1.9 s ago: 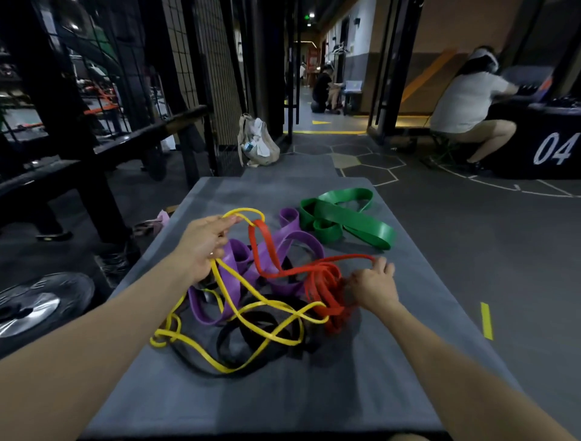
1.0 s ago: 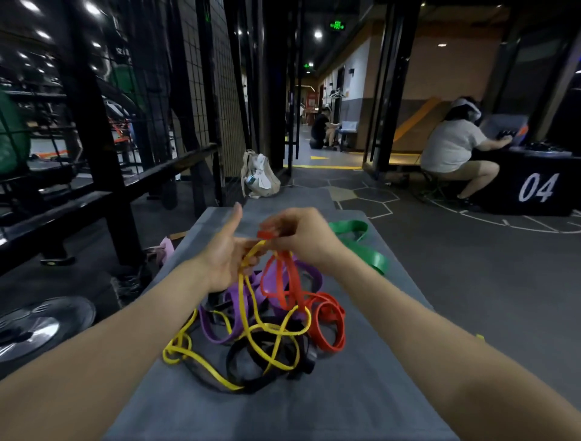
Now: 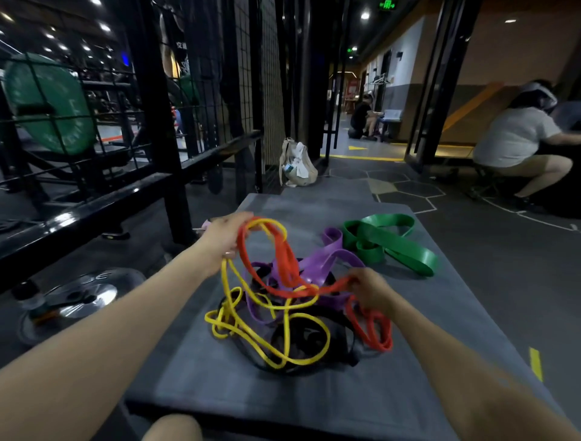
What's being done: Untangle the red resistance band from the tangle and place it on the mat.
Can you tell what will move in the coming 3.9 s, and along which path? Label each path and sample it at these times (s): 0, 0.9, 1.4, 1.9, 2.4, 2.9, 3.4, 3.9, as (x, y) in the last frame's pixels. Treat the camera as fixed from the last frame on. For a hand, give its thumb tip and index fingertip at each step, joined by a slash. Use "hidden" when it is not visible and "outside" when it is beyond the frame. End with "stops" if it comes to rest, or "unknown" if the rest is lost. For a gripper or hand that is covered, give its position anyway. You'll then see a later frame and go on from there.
red resistance band: (304, 286) (422, 340) (433, 344) (471, 270) (484, 255) (414, 239) (468, 233) (511, 240)
yellow resistance band: (259, 314) (283, 325) (316, 342) stops
left hand: (251, 212)/(256, 228) (254, 241)/(256, 254) (286, 271)/(281, 258) (382, 248)/(365, 205) (361, 198)/(367, 198) (405, 158)/(412, 159) (452, 258)/(433, 229) (499, 344)/(472, 302)
right hand: (353, 287)/(347, 291) (488, 318)/(493, 323) (450, 281)/(452, 292) (453, 161)/(443, 174) (479, 164)/(473, 162) (381, 208)/(405, 213) (451, 154)/(447, 160) (513, 140)/(510, 151)

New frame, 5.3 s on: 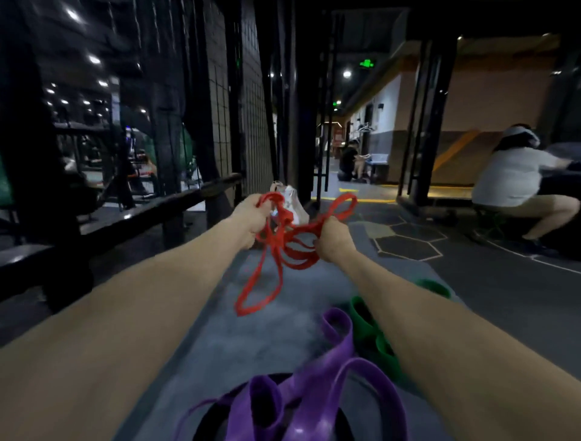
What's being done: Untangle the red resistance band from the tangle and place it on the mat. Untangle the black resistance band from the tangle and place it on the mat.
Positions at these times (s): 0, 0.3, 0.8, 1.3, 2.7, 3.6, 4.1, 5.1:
red resistance band: (283, 244) (273, 312) (280, 322) stops
purple resistance band: (304, 386) (304, 386) (304, 386) (304, 386) (304, 386) (304, 386) (304, 386) outside
left hand: (270, 201)/(280, 204) (252, 303)/(248, 287) (264, 332)/(265, 318) outside outside outside outside (154, 401)/(162, 404)
right hand: (315, 239)/(326, 229) (305, 301)/(304, 293) (317, 337)/(319, 335) outside outside outside outside outside

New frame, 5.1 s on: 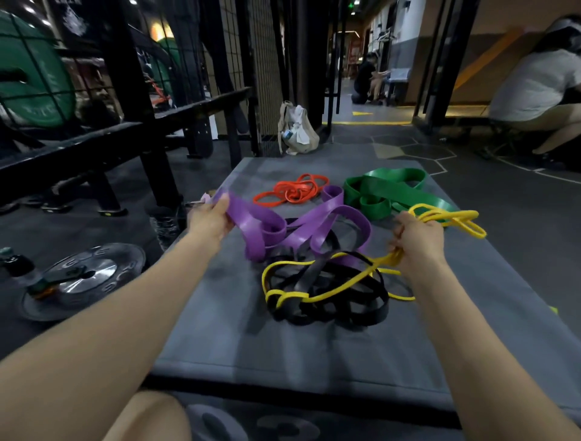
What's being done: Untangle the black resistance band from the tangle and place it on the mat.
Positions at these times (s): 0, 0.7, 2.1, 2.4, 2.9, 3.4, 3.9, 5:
yellow resistance band: (390, 255) (390, 262) (377, 249) (373, 266) (332, 255) (324, 259) (322, 265) (303, 256)
purple resistance band: (290, 227) (269, 235) stops
left hand: (226, 196)/(230, 201) (278, 281)/(270, 291) (331, 253)/(327, 264) (297, 218)/(303, 220) (295, 235)/(304, 221) (313, 250)/(314, 238) (314, 254)/(316, 251) (292, 253)/(292, 241)
right hand: (399, 216)/(405, 222) (396, 225)/(402, 232) (372, 217)/(369, 228) (371, 241)/(387, 256) (343, 208)/(342, 229) (318, 244)/(317, 255) (315, 267)/(299, 264) (294, 251)/(289, 254)

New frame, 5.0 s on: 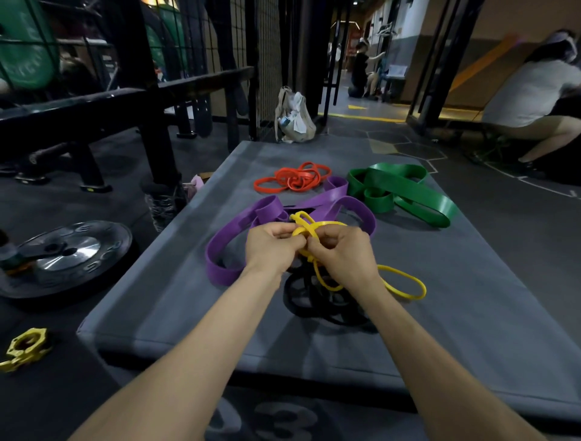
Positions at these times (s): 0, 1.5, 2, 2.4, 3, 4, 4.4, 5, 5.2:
yellow resistance band: (316, 244) (307, 259) (252, 261) (231, 270) (193, 289) (429, 233) (434, 263) (440, 264) (440, 264)
black resistance band: (322, 296) (322, 296) (322, 296) (345, 292) (339, 285) (357, 284) (357, 284) (357, 284) (337, 293)
left hand: (304, 241)/(307, 228) (314, 277)/(292, 255) (252, 231)/(244, 247) (236, 243)/(225, 260) (200, 254)/(186, 274) (445, 199)/(441, 212) (433, 238)/(402, 232) (330, 243)/(330, 232) (270, 254)/(276, 245)
right hand: (307, 238)/(302, 241) (353, 228)/(349, 235) (354, 224)/(352, 224) (287, 284)/(290, 255) (251, 271)/(253, 263) (471, 221)/(468, 227) (475, 271)/(471, 267) (354, 257)/(359, 246) (292, 283)/(308, 260)

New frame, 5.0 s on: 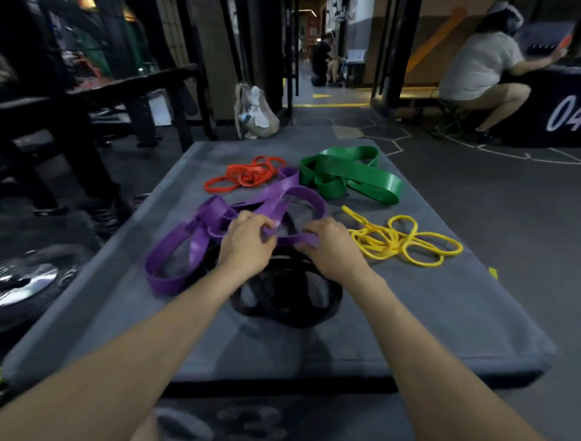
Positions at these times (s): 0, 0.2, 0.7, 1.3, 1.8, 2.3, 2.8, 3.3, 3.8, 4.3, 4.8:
purple resistance band: (227, 221) (227, 221) (227, 221) (227, 221) (244, 216) (208, 201) (186, 222) (189, 213) (203, 221) (191, 211) (195, 230)
black resistance band: (286, 286) (274, 286) (259, 256) (291, 281) (284, 273) (284, 273) (284, 273) (284, 273) (285, 274) (270, 271) (281, 264)
left hand: (272, 235)/(272, 225) (212, 256)/(218, 245) (166, 276)/(182, 254) (219, 255)/(233, 241) (236, 230)/(233, 220) (200, 168)/(200, 167) (165, 213)/(151, 226) (237, 189)/(224, 175) (227, 217)/(212, 218) (189, 178)/(177, 184) (185, 184)/(175, 194)
right hand: (296, 247)/(302, 235) (233, 283)/(252, 256) (267, 260)/(259, 235) (261, 273)/(272, 265) (299, 240)/(298, 230) (262, 198)/(262, 196) (202, 220)/(199, 213) (276, 218)/(290, 215) (226, 235)/(245, 222) (223, 257)/(241, 231) (247, 202)/(251, 202)

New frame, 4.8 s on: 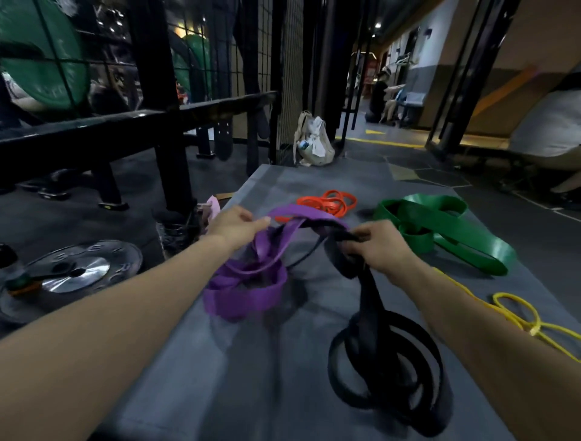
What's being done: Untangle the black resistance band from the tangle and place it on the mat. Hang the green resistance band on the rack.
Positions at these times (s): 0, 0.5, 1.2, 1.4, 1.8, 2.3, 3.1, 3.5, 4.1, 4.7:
purple resistance band: (259, 259) (261, 262) (259, 246) (259, 246) (259, 246) (259, 246) (259, 246) hidden hidden hidden
black resistance band: (374, 332) (407, 322) (388, 361) (384, 351) (359, 350) (359, 350) (359, 350) hidden hidden hidden
green resistance band: (440, 229) (440, 229) (440, 229) (440, 229) (441, 217) (454, 173) outside hidden hidden hidden
left hand: (272, 216)/(255, 222) (287, 227)/(293, 239) (342, 306)/(334, 291) (369, 284)/(363, 273) (394, 232)/(390, 224) (419, 175)/(413, 171) outside unknown
right hand: (338, 247)/(342, 248) (410, 204)/(408, 200) (436, 322)/(438, 302) (470, 298)/(468, 290) (458, 237)/(472, 214) (482, 174)/(479, 166) outside unknown

